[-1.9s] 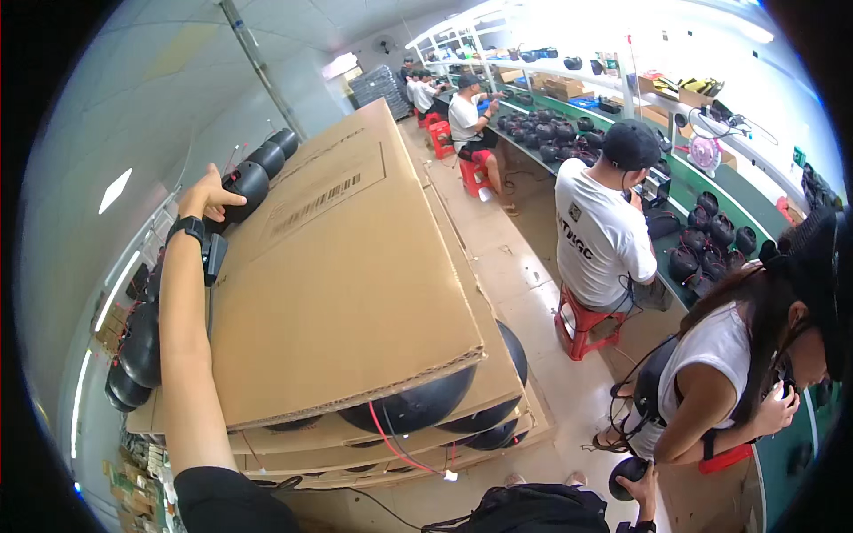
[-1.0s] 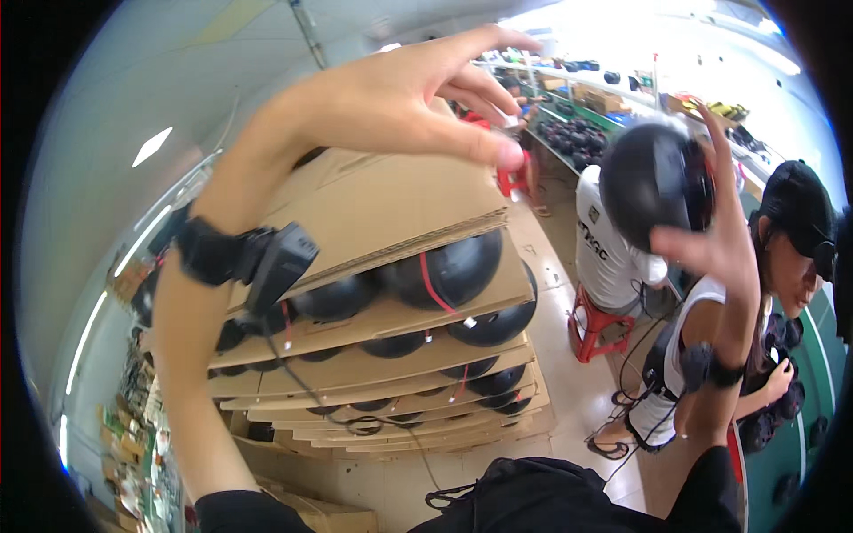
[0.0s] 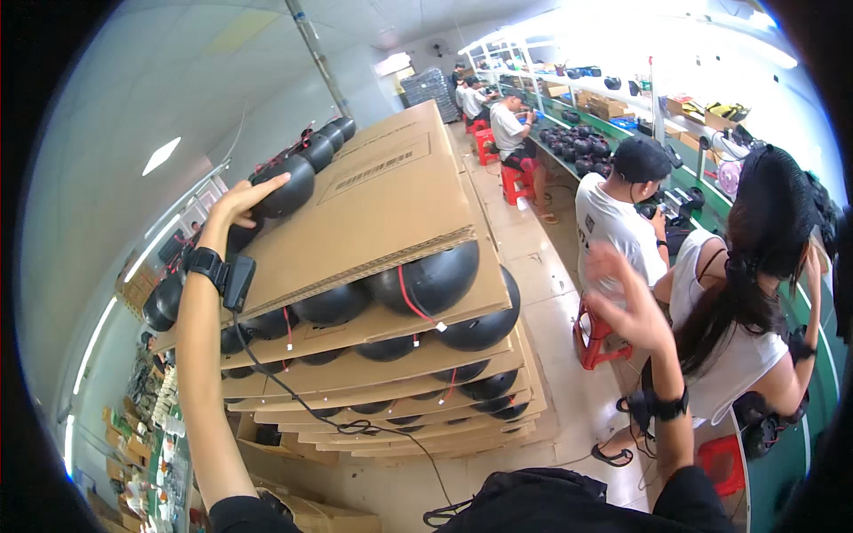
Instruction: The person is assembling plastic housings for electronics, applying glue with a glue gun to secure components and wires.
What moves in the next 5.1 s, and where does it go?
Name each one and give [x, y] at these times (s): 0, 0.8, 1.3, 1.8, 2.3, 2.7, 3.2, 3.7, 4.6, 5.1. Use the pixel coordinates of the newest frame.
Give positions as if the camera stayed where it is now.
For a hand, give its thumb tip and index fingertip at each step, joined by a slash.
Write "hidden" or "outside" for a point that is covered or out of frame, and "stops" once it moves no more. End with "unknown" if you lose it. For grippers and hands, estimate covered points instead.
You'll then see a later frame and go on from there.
black round plastic housing: hidden hidden hidden hidden hidden hidden [749, 515] outside outside [205, 314]
black round plastic housing: hidden hidden hidden hidden hidden hidden hidden hidden [669, 526] [622, 492]
left hand: [287, 177]/[266, 191] [268, 197]/[263, 182] [517, 495]/[533, 485] [551, 473]/[552, 473] [689, 494]/[690, 491] unknown
right hand: [591, 297]/[595, 249] [652, 493]/[656, 489] outside outside outside unknown

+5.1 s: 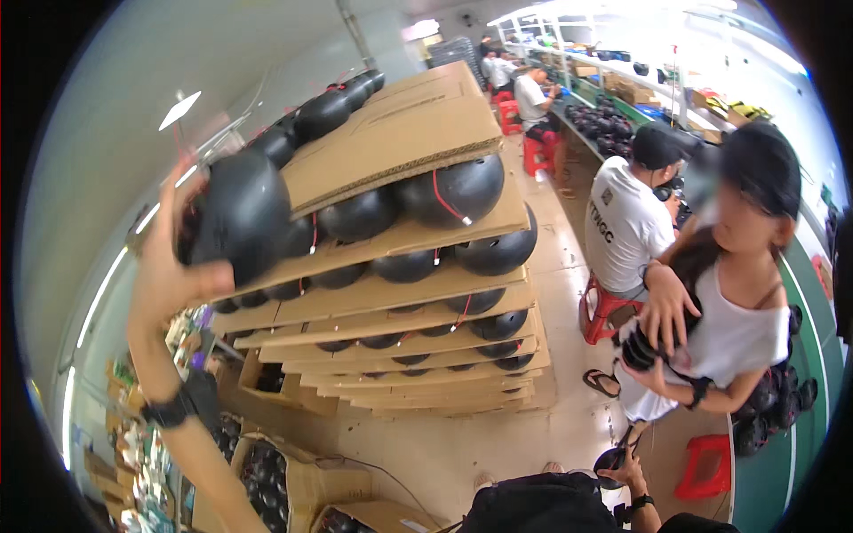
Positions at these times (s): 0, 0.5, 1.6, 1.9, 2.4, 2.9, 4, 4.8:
black round plastic housing: [237, 216] [315, 127] hidden hidden hidden hidden hidden hidden
black round plastic housing: [613, 468] [591, 491] [297, 142] [279, 158] [284, 154] [292, 147] [296, 136] [285, 154]
left hand: [233, 283]/[193, 162] [318, 127]/[296, 81] [238, 298]/[233, 288] [265, 173]/[242, 140] [263, 181]/[232, 142] [253, 172]/[244, 136] [303, 151]/[253, 125] [292, 172]/[248, 150]
right hand: [597, 476]/[632, 444] [572, 496]/[612, 477] [273, 191]/[289, 84] [278, 181]/[307, 100] [342, 176]/[377, 180] [343, 176]/[371, 183] [351, 99]/[360, 85] [331, 114]/[340, 123]

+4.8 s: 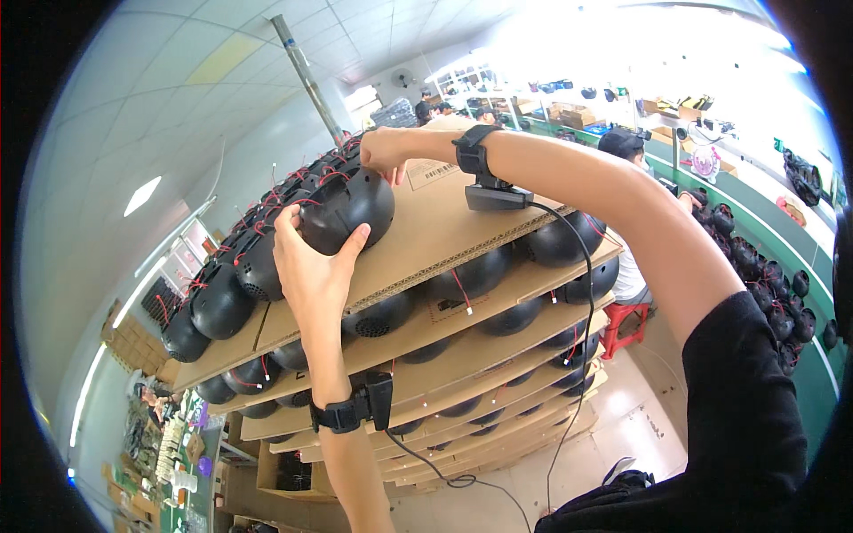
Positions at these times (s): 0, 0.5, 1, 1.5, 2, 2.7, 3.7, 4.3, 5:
black round plastic housing: [346, 211] [364, 202] hidden hidden hidden hidden hidden hidden hidden
left hand: [362, 230]/[295, 206] [324, 232]/[278, 218] [552, 476]/[552, 475] [717, 440]/[716, 436] unknown
right hand: [371, 169]/[381, 180] [558, 280]/[622, 268] outside unknown

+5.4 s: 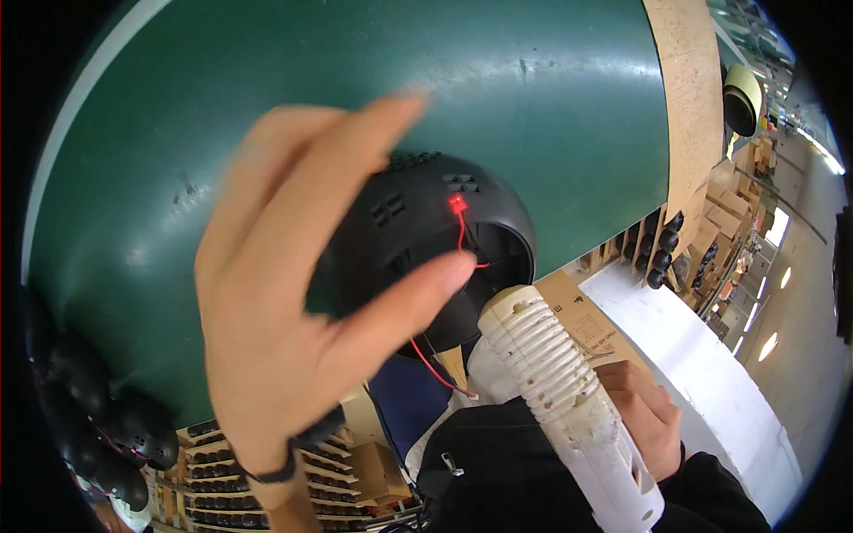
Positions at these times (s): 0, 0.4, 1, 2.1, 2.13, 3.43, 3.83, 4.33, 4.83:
black round plastic housing: [429, 253] [467, 264] [480, 230] [637, 65] stops
black round plastic housing: hidden hidden hidden hidden hidden [367, 231] [366, 228] [377, 229] [410, 267]
white hot glue gun: [570, 413] [566, 411] [596, 390] [746, 319] [736, 315] [475, 427] [464, 417] [511, 401] [546, 415]
left hand: [466, 258]/[424, 110] [518, 244]/[534, 217] [471, 260]/[490, 227] unknown
right hand: [585, 430]/[598, 399] [572, 436]/[585, 404] [579, 418]/[601, 399] [670, 358]/[675, 303] [665, 358]/[672, 306] [518, 422]/[526, 382] [515, 416]/[525, 380] [539, 412]/[547, 383] [560, 426]/[565, 398]

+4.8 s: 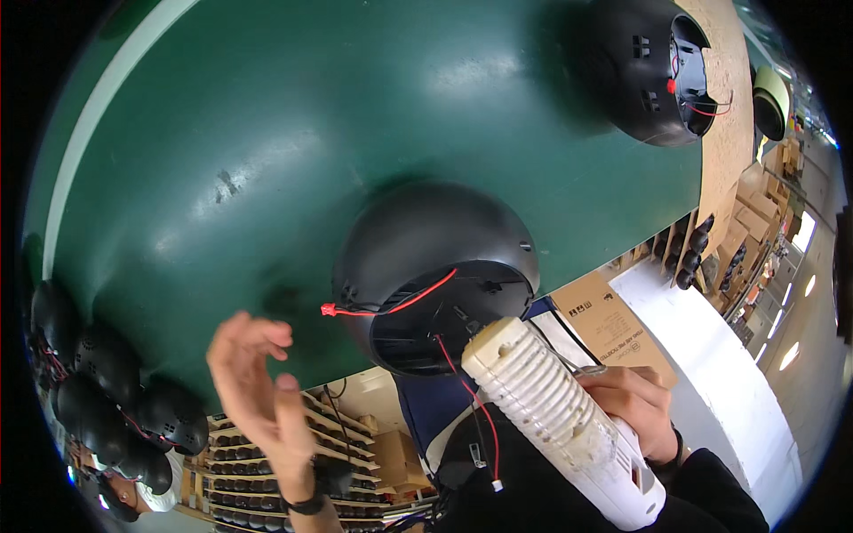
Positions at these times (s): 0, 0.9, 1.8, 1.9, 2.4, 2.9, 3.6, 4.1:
black round plastic housing: [436, 278] [442, 270] [449, 264] [440, 260] [603, 68] [636, 63] stops
black round plastic housing: hidden hidden hidden hidden hidden hidden [385, 280] [437, 252]
white hot glue gun: [562, 420] [548, 404] [555, 416] [572, 416] [681, 315] [652, 334] [640, 355] [613, 416]
left hand: [302, 374]/[238, 310] [390, 318]/[360, 290] [411, 361]/[400, 211] [412, 357]/[371, 206] [609, 170]/outside unknown
right hand: [577, 428]/[582, 401] [567, 415]/[578, 387] [579, 423]/[579, 399] [585, 421]/[581, 395] [646, 361]/[640, 313] [612, 374]/[605, 308] [615, 398]/[615, 372] [605, 432]/[602, 405]

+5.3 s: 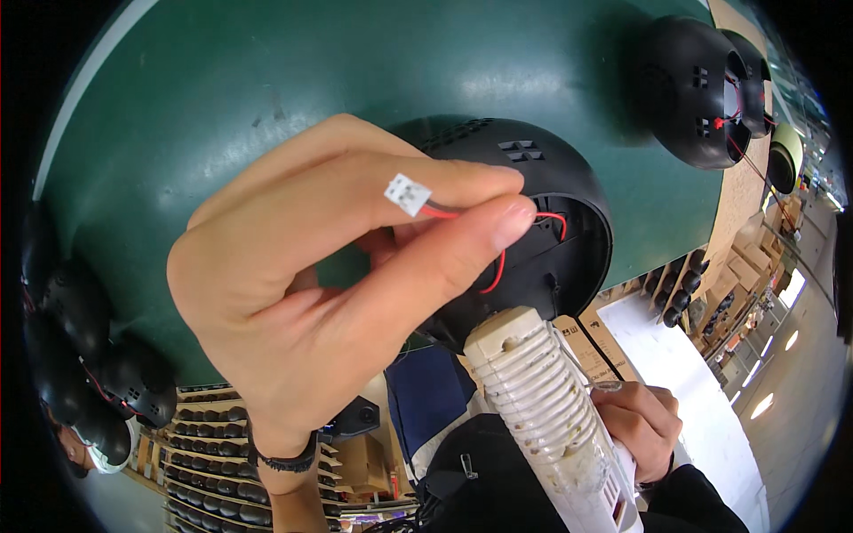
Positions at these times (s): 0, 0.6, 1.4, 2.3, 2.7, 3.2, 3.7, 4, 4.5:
black round plastic housing: [500, 235] [498, 235] [508, 261] [527, 252] [526, 268] [495, 242] [521, 179] [501, 6] outside
white hot glue gun: [553, 433] [563, 429] [586, 422] [585, 417] [604, 426] [672, 412] [748, 328] [756, 272] [748, 286]
left hand: [470, 215]/[476, 170] [420, 433]/[385, 355] [375, 402]/[345, 285] [474, 310]/[480, 264] [422, 331]/[401, 145] [407, 329]/[434, 173] [510, 276]/[415, 98] [538, 90]/outside unknown
right hand: [568, 450]/[590, 416] [584, 443]/[598, 412] [599, 437]/[612, 413] [598, 428]/[610, 399] [612, 444]/[621, 404] [650, 468]/[671, 429] [729, 369]/[738, 341] [739, 312]/[737, 290] [734, 329]/[732, 308]

